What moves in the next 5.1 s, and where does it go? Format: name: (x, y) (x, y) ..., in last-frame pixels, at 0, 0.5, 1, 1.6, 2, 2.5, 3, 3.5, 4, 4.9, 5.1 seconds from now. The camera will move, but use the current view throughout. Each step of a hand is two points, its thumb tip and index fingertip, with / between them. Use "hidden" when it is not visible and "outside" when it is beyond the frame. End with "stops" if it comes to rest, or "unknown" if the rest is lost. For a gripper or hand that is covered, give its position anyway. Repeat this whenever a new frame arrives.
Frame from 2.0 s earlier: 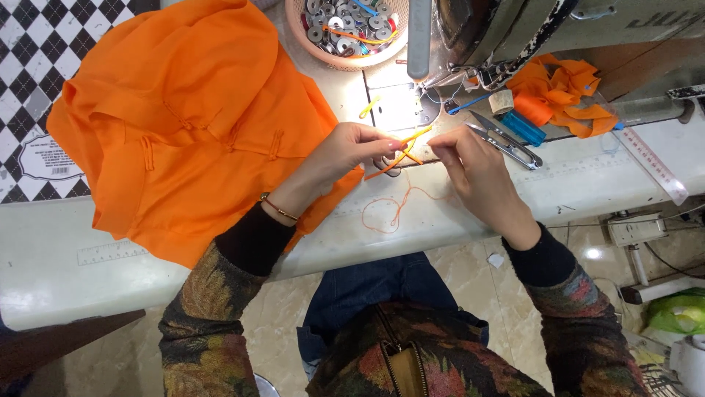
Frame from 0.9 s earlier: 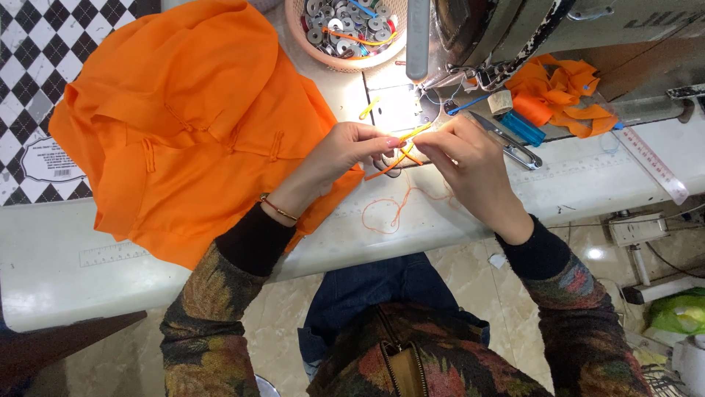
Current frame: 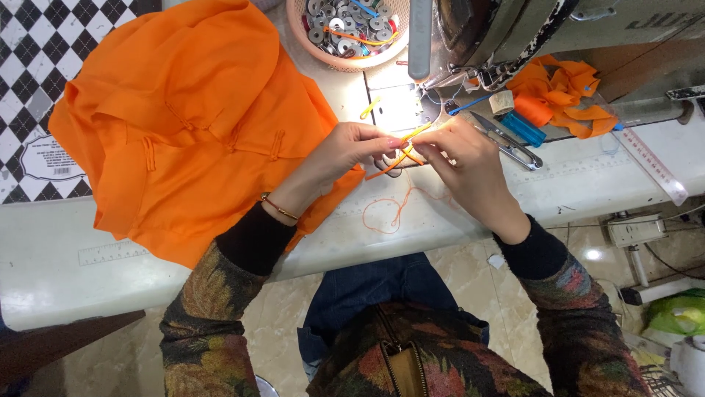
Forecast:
short orange fabric cord: (409, 137) (408, 136) (407, 135) (406, 133) (406, 134) (395, 137) (393, 131) (391, 125) (377, 101) (369, 90) (370, 91)
needle with orange thread: (404, 201) (403, 201) (403, 201) (403, 201) (403, 201) (402, 204) (401, 204) (395, 187) (388, 195) (393, 180) (390, 185)
left hand: (398, 141)/(401, 146) (398, 140)/(402, 146) (397, 141)/(401, 144) (397, 139)/(401, 142) (397, 139)/(400, 142) (405, 144)/(405, 146) (400, 143)/(398, 149) (391, 127)/(394, 133) (375, 106)/(378, 108) (367, 97)/(372, 96) (366, 98)/(372, 98)
right hand: (418, 144)/(412, 143) (416, 143)/(414, 141) (414, 144)/(413, 143) (414, 143)/(413, 141) (410, 139)/(417, 135) (399, 138)/(394, 134) (393, 145)/(395, 147) (364, 261)/(364, 262) (393, 137)/(427, 147) (411, 150)/(408, 137) (378, 147)/(380, 137)

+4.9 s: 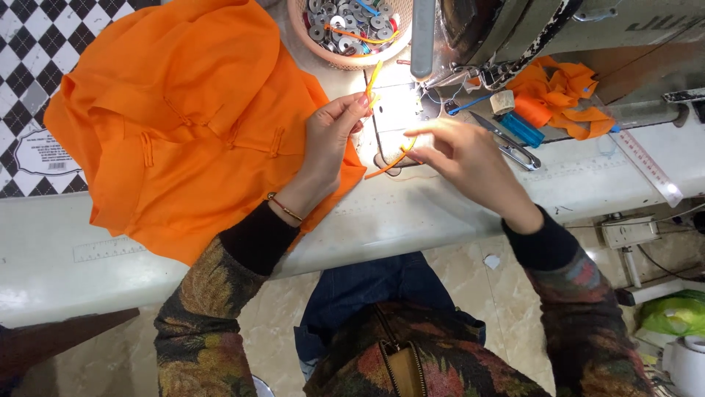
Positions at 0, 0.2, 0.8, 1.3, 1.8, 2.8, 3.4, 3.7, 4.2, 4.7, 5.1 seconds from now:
short orange fabric cord: (369, 89) (370, 90) (366, 89) (369, 92) (372, 93) (410, 140) (409, 139) stops
needle with orange thread: (392, 180) (389, 185) (381, 199) (398, 209) (390, 236) (395, 225) (395, 229) stops
left hand: (367, 96)/(372, 95) (366, 97)/(372, 98) (362, 98)/(368, 96) (370, 96)/(376, 95) (367, 97)/(372, 99) (403, 140)/(406, 142) (395, 131)/(392, 136) (385, 120)/(380, 123) (412, 148)/(405, 150) (400, 129)/(400, 146) (388, 120)/(392, 104)
right hand: (410, 150)/(408, 137) (377, 146)/(379, 136) (398, 256)/(395, 261) (361, 138)/(360, 138) (366, 217)/(364, 219) (421, 142)/(418, 138) (425, 139)/(425, 141) (428, 135)/(430, 137) (419, 142)/(420, 142) (427, 134)/(430, 135) (428, 131)/(425, 131)

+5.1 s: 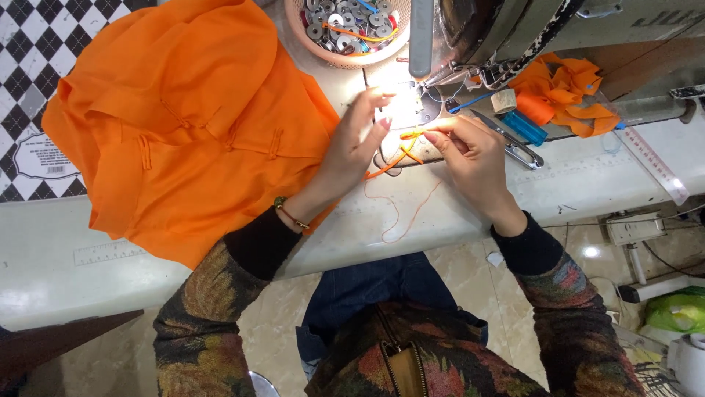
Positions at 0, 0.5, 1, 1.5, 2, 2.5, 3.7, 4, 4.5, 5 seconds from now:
short orange fabric cord: (413, 133) (418, 133) (429, 126) (419, 131) (425, 128) (439, 120) (419, 135) (422, 133) (430, 131) (441, 128)
left hand: (388, 119)/(393, 103) (394, 123)/(392, 131) (338, 90)/(343, 97) (402, 136)/(401, 128) (358, 98)/(366, 110) (314, 84)/(326, 98) (403, 135)/(405, 135) (398, 134)/(400, 133) (391, 130)/(390, 128) (382, 124)/(377, 123)
right hand: (429, 130)/(427, 130) (433, 127)/(430, 131) (442, 126)/(441, 129) (434, 130)/(431, 131) (438, 131)/(435, 131) (454, 124)/(450, 125) (434, 134)/(430, 136) (438, 132)/(435, 135) (446, 129)/(441, 130) (456, 126)/(453, 130)

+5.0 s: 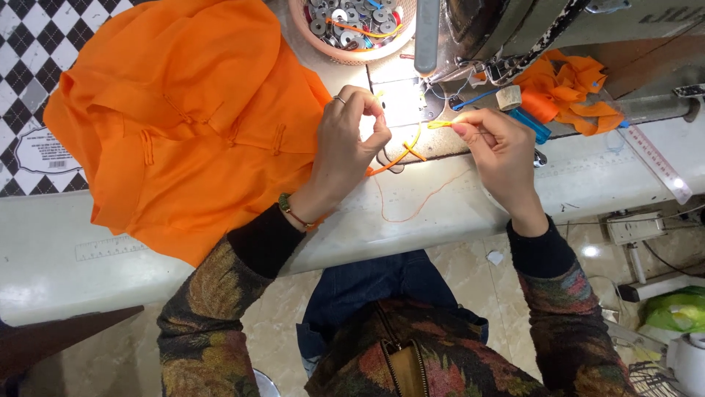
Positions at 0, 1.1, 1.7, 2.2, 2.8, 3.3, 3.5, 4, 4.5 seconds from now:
short orange fabric cord: (442, 125) (453, 126) (446, 143) (440, 156) (414, 157) (397, 130) (394, 135) (358, 131) (397, 149)
needle with orange thread: (399, 221) (401, 220) (406, 219) (411, 219) (414, 218) (439, 193) (443, 191) (465, 180) (448, 195)
left hand: (383, 120)/(378, 120) (384, 119)/(388, 115) (421, 197)/(429, 178) (395, 159)/(396, 145) (424, 146)/(428, 144) (404, 134)/(406, 125) (401, 135)/(402, 130) (363, 125)/(364, 119) (403, 149)/(404, 131)
right hand: (457, 122)/(454, 127) (465, 127)/(464, 122) (447, 165)/(410, 176) (452, 161)/(446, 166) (460, 155)/(452, 162) (477, 157)/(476, 135) (474, 156)/(476, 140) (520, 133)/(518, 130) (436, 143)/(421, 129)

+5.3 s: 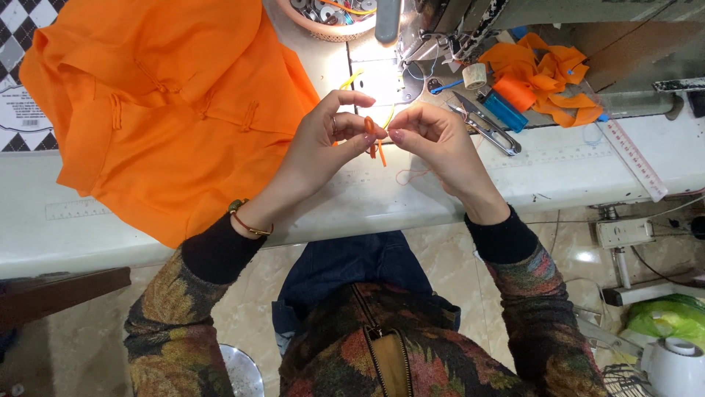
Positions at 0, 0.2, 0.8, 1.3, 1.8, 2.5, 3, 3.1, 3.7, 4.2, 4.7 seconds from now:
left hand: (377, 139)/(375, 103) (378, 138)/(374, 104) (374, 139)/(371, 102) (371, 136)/(368, 98) (368, 132)/(368, 96) (366, 128)/(363, 93) (371, 134)/(363, 95) (369, 133)/(361, 95) (368, 133)/(362, 95) (366, 133)/(357, 93) (371, 136)/(361, 97)
right hand: (383, 132)/(385, 123) (383, 129)/(385, 119) (392, 134)/(390, 116) (396, 120)/(384, 116) (397, 126)/(394, 107) (385, 139)/(389, 112) (379, 137)/(385, 128) (381, 137)/(386, 128) (391, 127)/(383, 119) (391, 128)/(386, 124) (388, 128)/(386, 123)

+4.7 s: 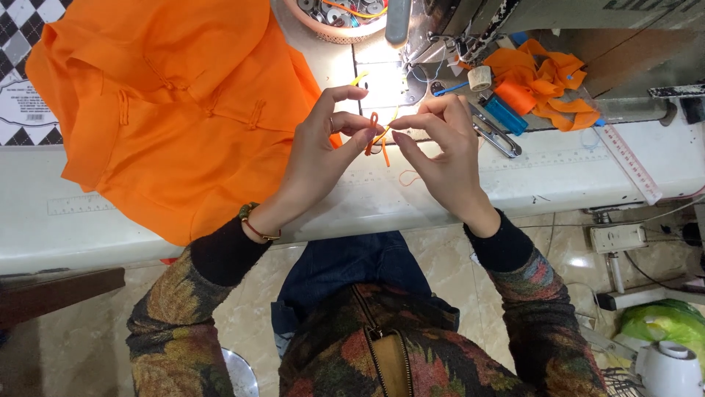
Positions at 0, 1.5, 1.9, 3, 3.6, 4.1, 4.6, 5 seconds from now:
short orange fabric cord: (371, 130) (269, 126) hidden hidden hidden hidden hidden hidden
needle with orange thread: (407, 173) (435, 167) (425, 171) (405, 165) (466, 175) (522, 185) (530, 183) (530, 184)
left hand: (376, 137)/(368, 98) (261, 130)/(253, 87) (401, 126)/(402, 99) (358, 102)/(363, 101) (310, 96)/(302, 103) (361, 124)/(362, 127) (362, 128)/(362, 128) (365, 130)/(366, 130)
right hand: (394, 129)/(392, 124) (449, 120)/(447, 115) (430, 121)/(426, 115) (407, 171)/(397, 153) (504, 148)/(504, 118) (388, 137)/(379, 136) (406, 161)/(375, 139) (412, 170)/(382, 155)

